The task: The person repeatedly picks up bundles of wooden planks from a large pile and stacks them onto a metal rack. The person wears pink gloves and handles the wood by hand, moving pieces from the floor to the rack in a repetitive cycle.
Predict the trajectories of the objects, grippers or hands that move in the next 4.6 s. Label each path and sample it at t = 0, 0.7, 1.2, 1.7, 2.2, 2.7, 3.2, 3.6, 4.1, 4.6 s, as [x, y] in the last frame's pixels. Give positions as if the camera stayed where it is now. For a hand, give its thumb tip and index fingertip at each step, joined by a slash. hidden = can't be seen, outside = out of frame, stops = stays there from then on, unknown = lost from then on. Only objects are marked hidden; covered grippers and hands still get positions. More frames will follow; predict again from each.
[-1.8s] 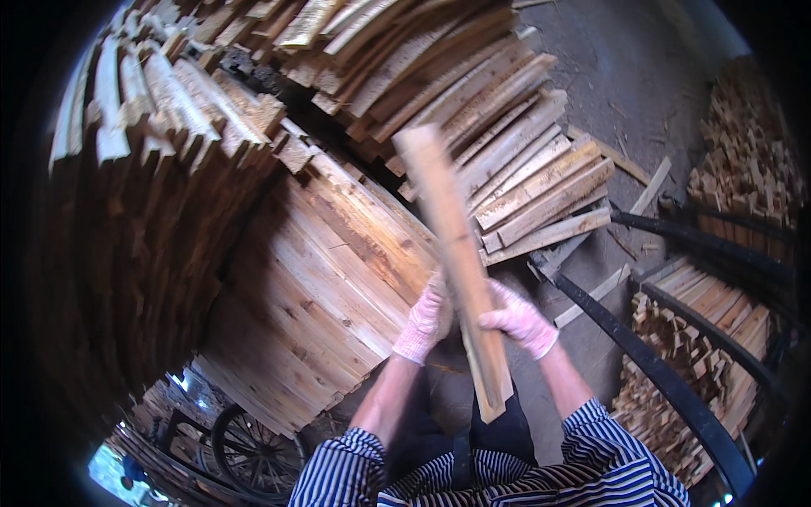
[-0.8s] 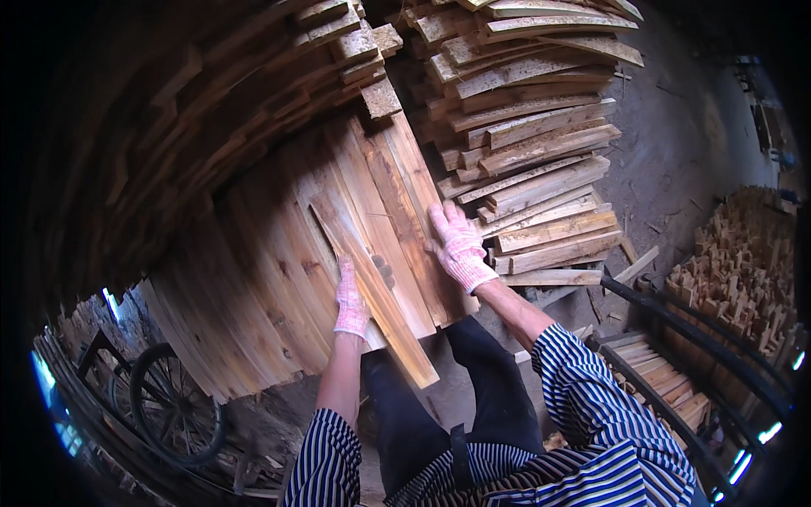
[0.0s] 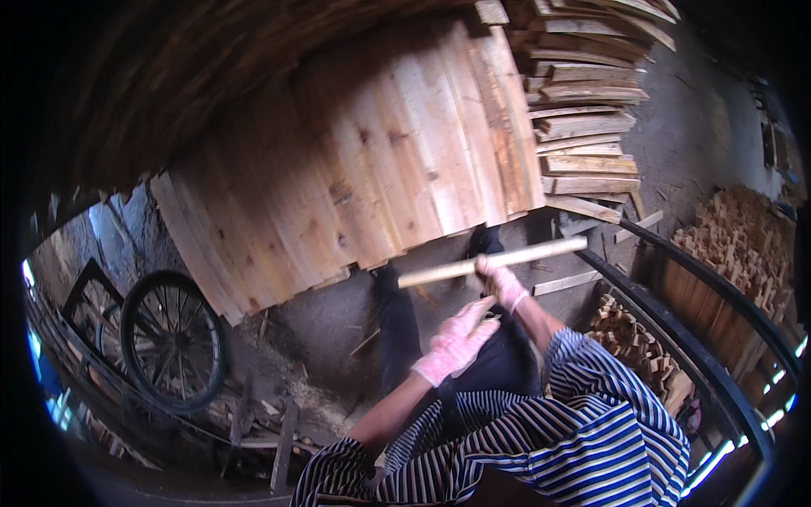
narrow yellowish wooden plank: [492, 261] [394, 263] [431, 263] [587, 228] [588, 219] [606, 237] [631, 215] [608, 226] [204, 380] [210, 384]
pale wooden planks: [590, 185] [590, 185] [590, 185] [590, 185] [603, 192] [623, 205] [651, 221] [645, 168] [194, 370] [197, 349]
left hand: [498, 323]/[491, 293] [365, 355]/[362, 339] [451, 270]/[440, 240] [579, 210]/[565, 193] [566, 202]/[549, 181] [612, 231]/[596, 220] [603, 322]/[598, 274] [620, 328]/[579, 277] [251, 396]/[263, 360] [230, 372]/[225, 345]
right hand: [478, 257]/[474, 254] [371, 268]/[369, 263] [398, 322]/[414, 283] [573, 218]/[571, 232] [566, 206]/[552, 208] [606, 241]/[591, 236] [623, 272]/[624, 244] [585, 361]/[636, 268] [405, 478]/[384, 464] [272, 444]/[214, 367]

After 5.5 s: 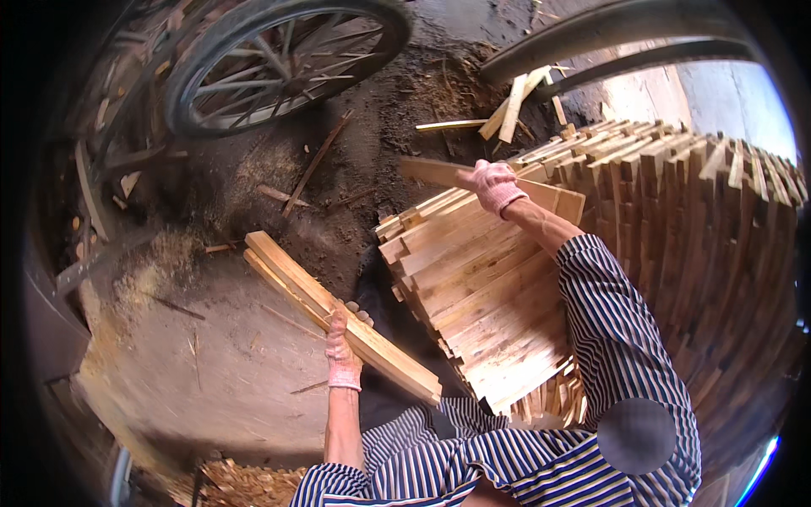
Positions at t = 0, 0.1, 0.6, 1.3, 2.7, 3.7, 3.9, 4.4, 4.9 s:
narrow yellowish wooden plank: [340, 319] [333, 301] [487, 248] [495, 318] [478, 336] hidden hidden hidden hidden
pale wooden planks: [492, 188] [458, 163] [483, 332] [482, 371] [485, 388] stops
small bundle of pale planks: hidden hidden hidden hidden [514, 431] [485, 426] [489, 424] [492, 439] [496, 446]
left hand: [337, 312]/[346, 302] [322, 295]/[339, 289] [416, 272]/[412, 231] [433, 288]/[456, 275] [425, 288]/[449, 271] [480, 409]/[488, 401] [481, 404]/[480, 388] [482, 425]/[481, 419] [488, 394]/[505, 388]
right hand: [468, 191]/[478, 180] [478, 202]/[482, 167] [499, 384]/[510, 361] [494, 382]/[503, 372] [487, 382]/[491, 376] [469, 405]/[462, 389] [482, 409]/[480, 398] [479, 424]/[474, 418] [482, 441]/[479, 430]

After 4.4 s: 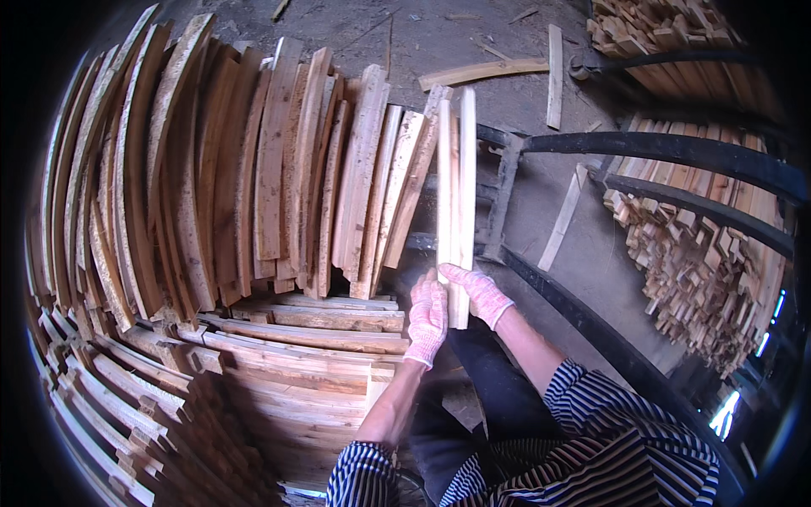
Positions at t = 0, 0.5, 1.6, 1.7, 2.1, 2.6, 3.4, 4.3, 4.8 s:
small bundle of pale planks: [456, 209] [468, 212] [418, 316] [412, 388] outside [297, 480] [278, 420] [257, 376] [259, 409]
left hand: [441, 285]/[431, 269] [382, 263]/[341, 243] [482, 412]/[428, 362] [482, 458]/[438, 397] outside [336, 497]/[309, 486] [330, 485]/[310, 485] [307, 461]/[287, 471] [359, 357]/[338, 328]
right hand: [444, 267]/[441, 260] [476, 258]/[457, 263] [461, 383]/[444, 354] [476, 450]/[453, 408] outside/[383, 496] [331, 478]/[289, 460] [269, 412]/[260, 413] [269, 434]/[257, 427] [414, 248]/[437, 224]

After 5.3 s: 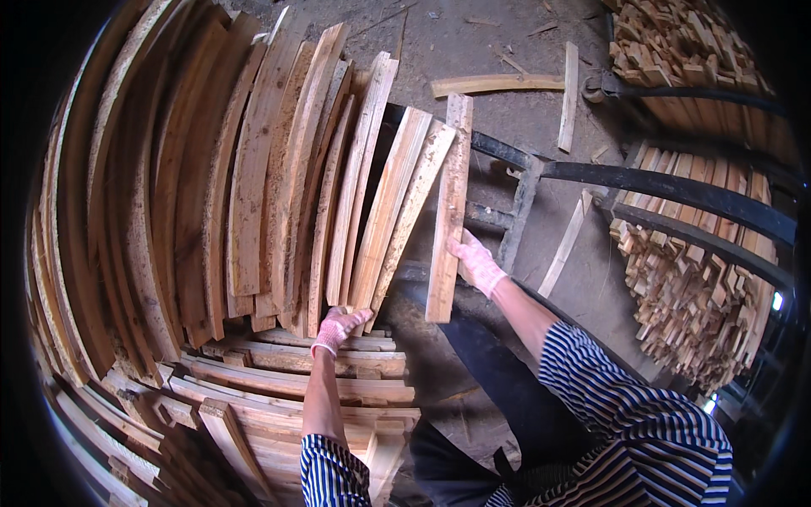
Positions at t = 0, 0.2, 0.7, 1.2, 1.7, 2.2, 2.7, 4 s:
bundle of wooden planks: [412, 213] [425, 212] [378, 165] [408, 176] [438, 271] [364, 497] outside outside
left hand: [373, 310]/[360, 308] [401, 325]/[396, 306] [359, 303]/[315, 278] [431, 269]/[401, 257] [445, 319]/[423, 299] [457, 491]/[397, 452] outside outside
right hand: [444, 241]/[443, 225] [430, 251]/[425, 237] [384, 217]/[421, 205] [441, 209]/[429, 215] [465, 294]/[448, 297] [444, 490]/[407, 423] outside outside

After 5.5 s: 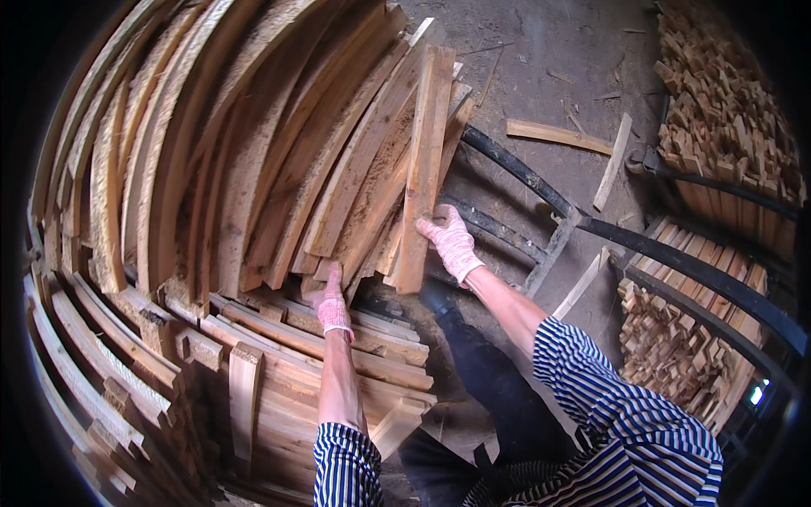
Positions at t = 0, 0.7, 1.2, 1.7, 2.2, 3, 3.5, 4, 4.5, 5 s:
large bundle of rough planks: [399, 184] [458, 189] [441, 186] [447, 193] [457, 201] [449, 408] outside outside outside [315, 473]
dark bark-edged plank: hidden hidden hidden hidden hidden [502, 357] outside [282, 493] [326, 497] [335, 442]
long narrow wooden plank: hidden hidden hidden hidden hidden hidden hidden outside [289, 504] [299, 462]
left hand: [340, 264]/[310, 289] [479, 290]/[442, 299] [455, 242]/[395, 226] [437, 238]/[408, 233] [429, 223]/[432, 230] [459, 486]/[430, 430] outside outside/[298, 503] outside [319, 492]/[305, 485]
right hand: [414, 222]/[428, 212] [481, 230]/[467, 231] [444, 247]/[472, 215] [444, 248]/[461, 216] [469, 240]/[460, 228] [492, 428]/[476, 382] outside outside/[284, 494] outside/[332, 488] [333, 458]/[330, 429]

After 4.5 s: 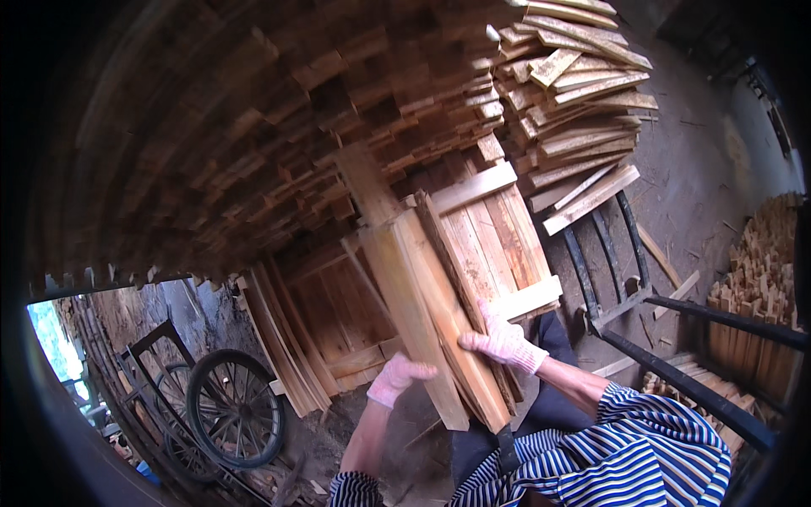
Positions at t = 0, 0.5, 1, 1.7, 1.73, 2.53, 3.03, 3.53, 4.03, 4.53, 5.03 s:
large bundle of rough planks: [431, 311] [437, 291] [445, 298] stops
dark bark-edged plank: [466, 292] [473, 284] [537, 293] [602, 339] [606, 341] hidden hidden hidden hidden hidden hidden
long narrow wooden plank: [399, 285] [424, 278] [395, 323] [419, 380] [419, 374] [401, 399] [371, 401] [594, 265] [644, 273] [647, 258] [647, 258]
bundle of a few smooth planks: [589, 198] [589, 198] [589, 198] [589, 198] [589, 198] [589, 198] [589, 198] [589, 198] [589, 198] [593, 197] [601, 216]
left hand: [432, 367]/[435, 341] [410, 315]/[382, 312] [418, 347]/[380, 343] [406, 407]/[373, 386] [407, 404]/[375, 383] [398, 392]/[374, 370] [378, 407]/[348, 377] [581, 350]/[565, 292] [571, 251]/[552, 236] [568, 200]/[544, 181] [605, 223]/[589, 222]
right hand: [455, 338]/[476, 291] [461, 293]/[473, 276] [530, 275]/[528, 274] [599, 348]/[601, 324] [599, 357]/[605, 333] [554, 487]/[555, 485] [613, 395]/[619, 370] [503, 411]/[526, 349] [619, 289]/[619, 299] [577, 225]/[579, 232] [609, 219]/[592, 221]

